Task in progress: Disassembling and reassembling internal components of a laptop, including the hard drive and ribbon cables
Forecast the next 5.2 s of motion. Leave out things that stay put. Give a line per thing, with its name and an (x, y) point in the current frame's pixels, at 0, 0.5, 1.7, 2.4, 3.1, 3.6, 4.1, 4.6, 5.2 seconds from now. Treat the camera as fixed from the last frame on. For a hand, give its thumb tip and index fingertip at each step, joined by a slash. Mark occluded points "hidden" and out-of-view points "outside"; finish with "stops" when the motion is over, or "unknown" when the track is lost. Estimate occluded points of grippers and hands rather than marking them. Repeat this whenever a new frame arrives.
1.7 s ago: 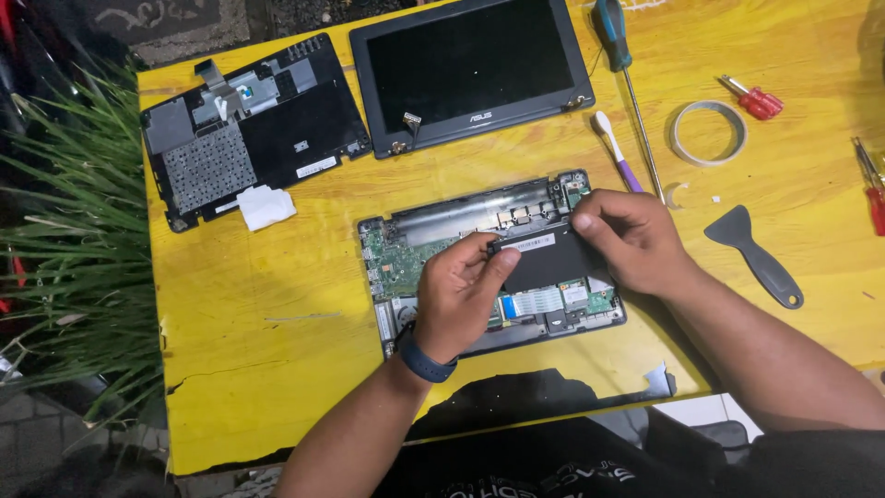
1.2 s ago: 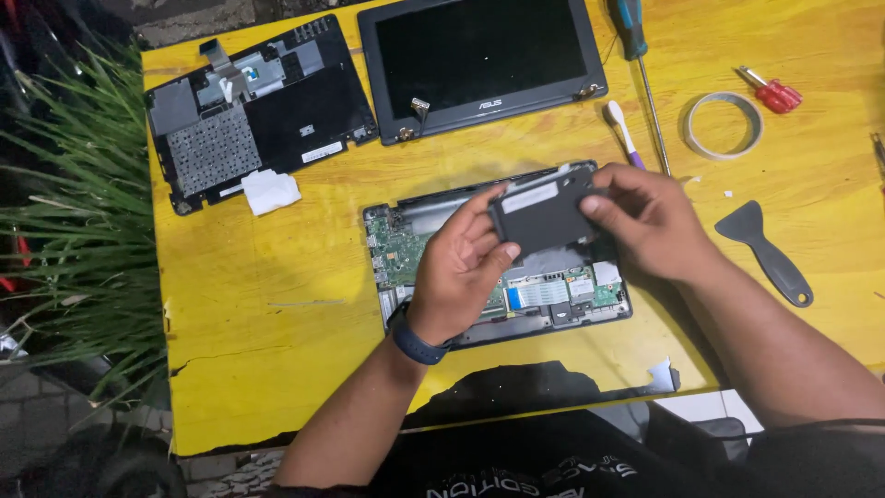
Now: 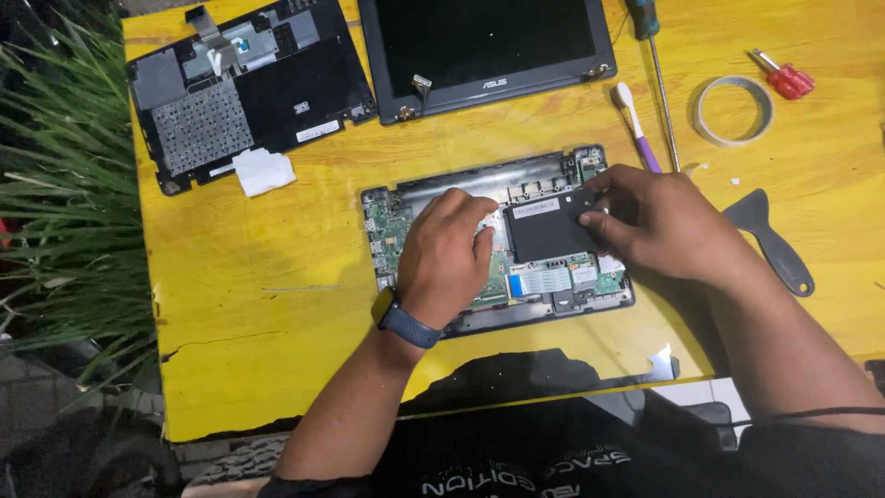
left hand: (489, 229)/(493, 207) (491, 234)/(493, 207) (490, 233)/(493, 204) (488, 231)/(496, 211) (488, 227)/(501, 209) (488, 228)/(501, 209) (509, 235)/(514, 219) (543, 261)/(544, 236) (540, 264)/(545, 237)
right hand: (588, 219)/(589, 195) (604, 222)/(589, 193) (596, 227)/(586, 207) (583, 217)/(586, 206) (588, 218)/(584, 196) (582, 217)/(584, 202) (579, 219)/(583, 205) (582, 222)/(586, 208) (623, 198)/(615, 197)

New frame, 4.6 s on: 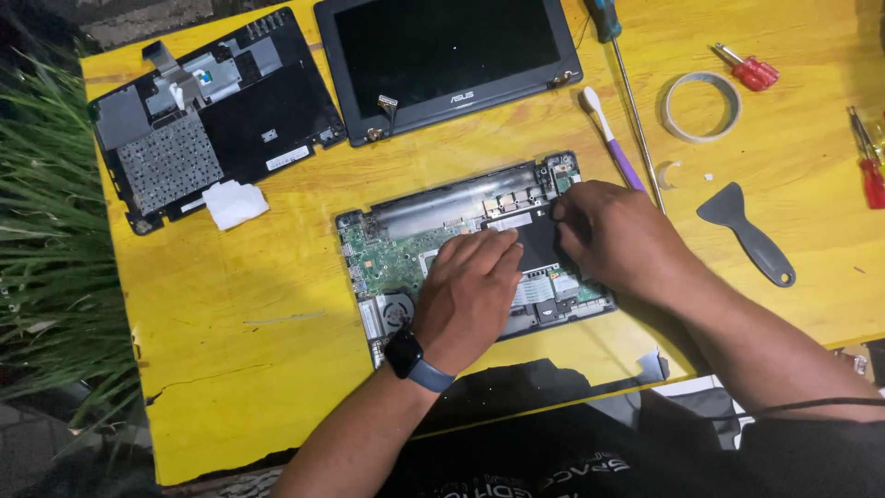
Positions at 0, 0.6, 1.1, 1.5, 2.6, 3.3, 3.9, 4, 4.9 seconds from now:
long screwdriver with teal handle: (624, 79) (624, 79) (624, 79) (624, 79) (624, 79) (624, 79) (626, 76) (627, 74) (727, 49)
left hand: (523, 272)/(522, 247) (522, 275)/(524, 247) (573, 292)/(563, 233) (575, 292)/(562, 232) (530, 279)/(530, 248) (538, 299)/(526, 255) (527, 295)/(525, 243) (533, 300)/(526, 243) (533, 310)/(525, 266)
right hand: (560, 229)/(564, 214) (597, 205)/(589, 204) (595, 194)/(595, 183) (592, 191)/(594, 177) (621, 160)/(626, 141) (622, 167)/(628, 143) (642, 134)/(644, 134) (650, 134)/(649, 134) (691, 105)/(695, 100)

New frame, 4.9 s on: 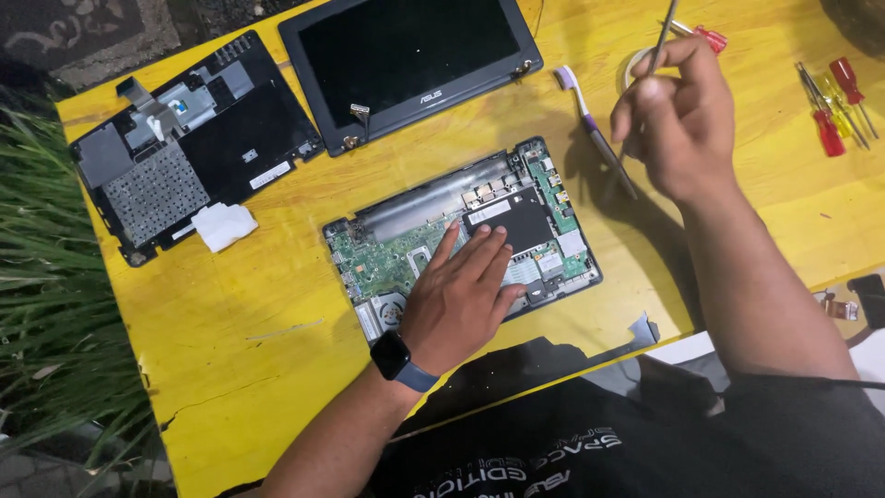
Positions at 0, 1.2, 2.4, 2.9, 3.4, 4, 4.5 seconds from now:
long screwdriver with teal handle: (666, 25) (660, 19) (605, 66) (627, 54) (609, 60) (594, 69) (604, 71)
left hand: (523, 292)/(510, 252) (511, 283)/(509, 251) (517, 282)/(513, 250) (496, 277)/(503, 250) (472, 271)/(487, 256) (490, 328)/(486, 308) (477, 313)/(475, 297)
right hand: (643, 81)/(647, 75) (582, 82)/(592, 81) (544, 129)/(544, 134) (554, 120)/(565, 117) (544, 117)/(555, 134) (545, 127)/(549, 133) (552, 116)/(555, 124)

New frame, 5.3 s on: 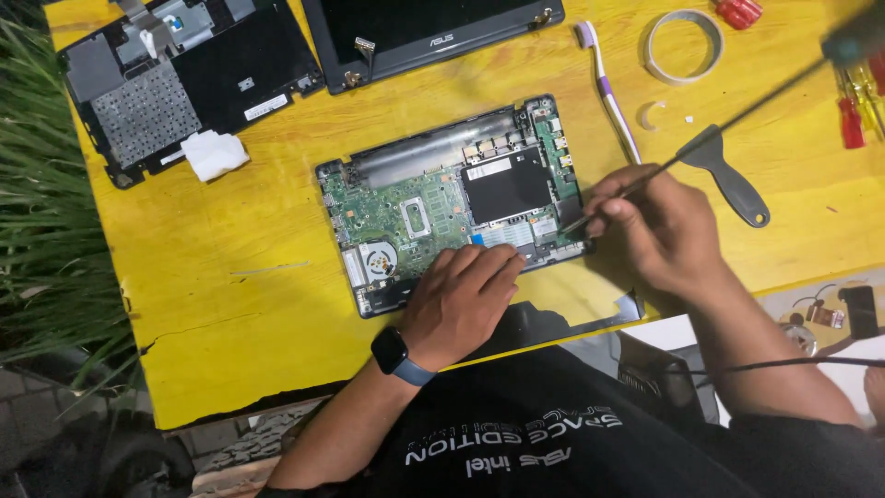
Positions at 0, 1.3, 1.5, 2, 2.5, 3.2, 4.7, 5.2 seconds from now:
long screwdriver with teal handle: (733, 120) (694, 193) (715, 156) (697, 149) (689, 145) (703, 155) (743, 144) (842, 150)
left hand: (511, 287)/(521, 260) (552, 222)/(563, 217) (555, 212)/(561, 219) (577, 208)/(580, 222) (594, 217)/(579, 208) (585, 200)/(596, 201) (555, 224)/(562, 202) (579, 192)/(579, 205)
right hand: (607, 202)/(597, 192) (568, 216)/(560, 223) (576, 210)/(561, 218) (593, 207)/(607, 198) (611, 200)/(637, 124) (618, 179)/(651, 120) (670, 162)/(689, 118) (811, 148)/(864, 99)

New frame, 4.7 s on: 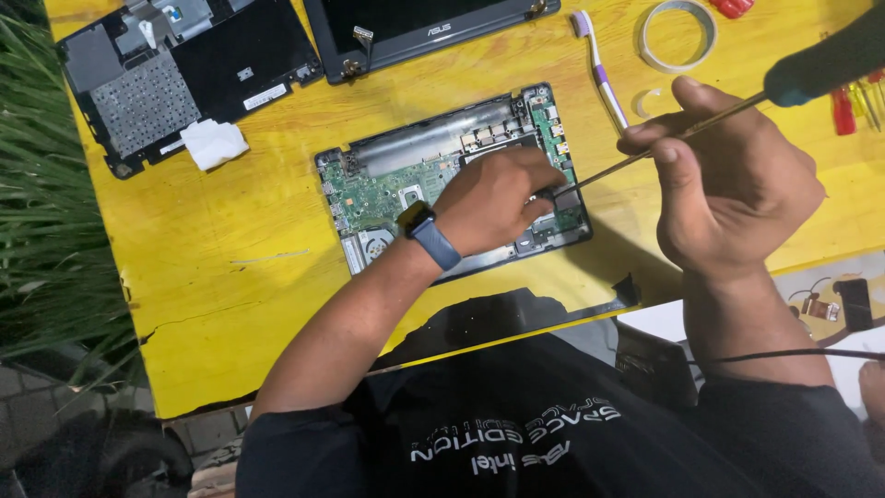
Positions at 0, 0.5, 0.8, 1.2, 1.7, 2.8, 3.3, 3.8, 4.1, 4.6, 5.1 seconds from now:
long screwdriver with teal handle: (733, 111) (829, 117) (833, 113) (818, 122) (795, 135) (784, 141) (788, 142) (788, 143) (785, 142) (795, 145) (785, 151)
small wireless card: hidden hidden (546, 211) (546, 211) (546, 211) (548, 210) hidden hidden hidden (441, 112) (440, 138)
left hand: (552, 207)/(558, 185) (575, 175)/(575, 188) (479, 132)/(500, 119) (452, 117)/(470, 111) (549, 238)/(530, 213) (539, 201)/(525, 211) (513, 206)/(537, 209) (549, 203)/(546, 211) (541, 194)/(534, 206) (439, 127)/(440, 97) (443, 151)/(445, 130)
right hand: (661, 131)/(680, 88) (800, 116)/(849, 65) (816, 109)/(856, 66) (785, 120)/(809, 87) (737, 140)/(758, 113) (732, 146)/(752, 125) (739, 147)/(759, 125) (738, 146)/(756, 122) (734, 146)/(749, 125) (740, 151)/(757, 127) (730, 158)/(757, 140)

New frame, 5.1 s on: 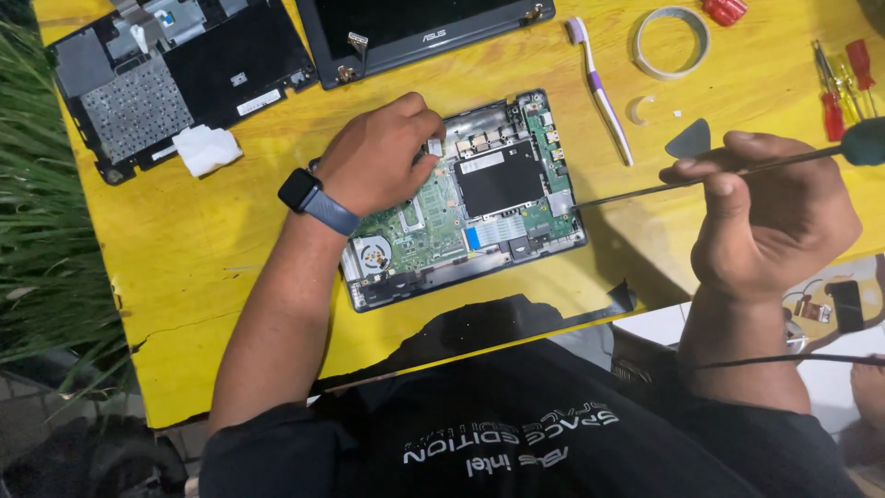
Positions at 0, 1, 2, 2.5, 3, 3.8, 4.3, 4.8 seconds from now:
long screwdriver with teal handle: (777, 163) (705, 151) (666, 151) (651, 140) (663, 130) (670, 126) (738, 141) (757, 144)
left hand: (438, 158)/(439, 138) (570, 195)/(582, 194) (574, 200)/(569, 198) (580, 202)/(602, 177) (588, 190)/(587, 188) (571, 195)/(582, 182) (525, 202)/(538, 210) (523, 167)/(525, 182)
right hand: (723, 170)/(749, 152) (642, 166)/(650, 163) (607, 167)/(595, 156) (601, 168)/(594, 143) (600, 160)/(621, 99) (628, 151)/(632, 137) (703, 146)/(700, 171) (712, 151)/(728, 113)

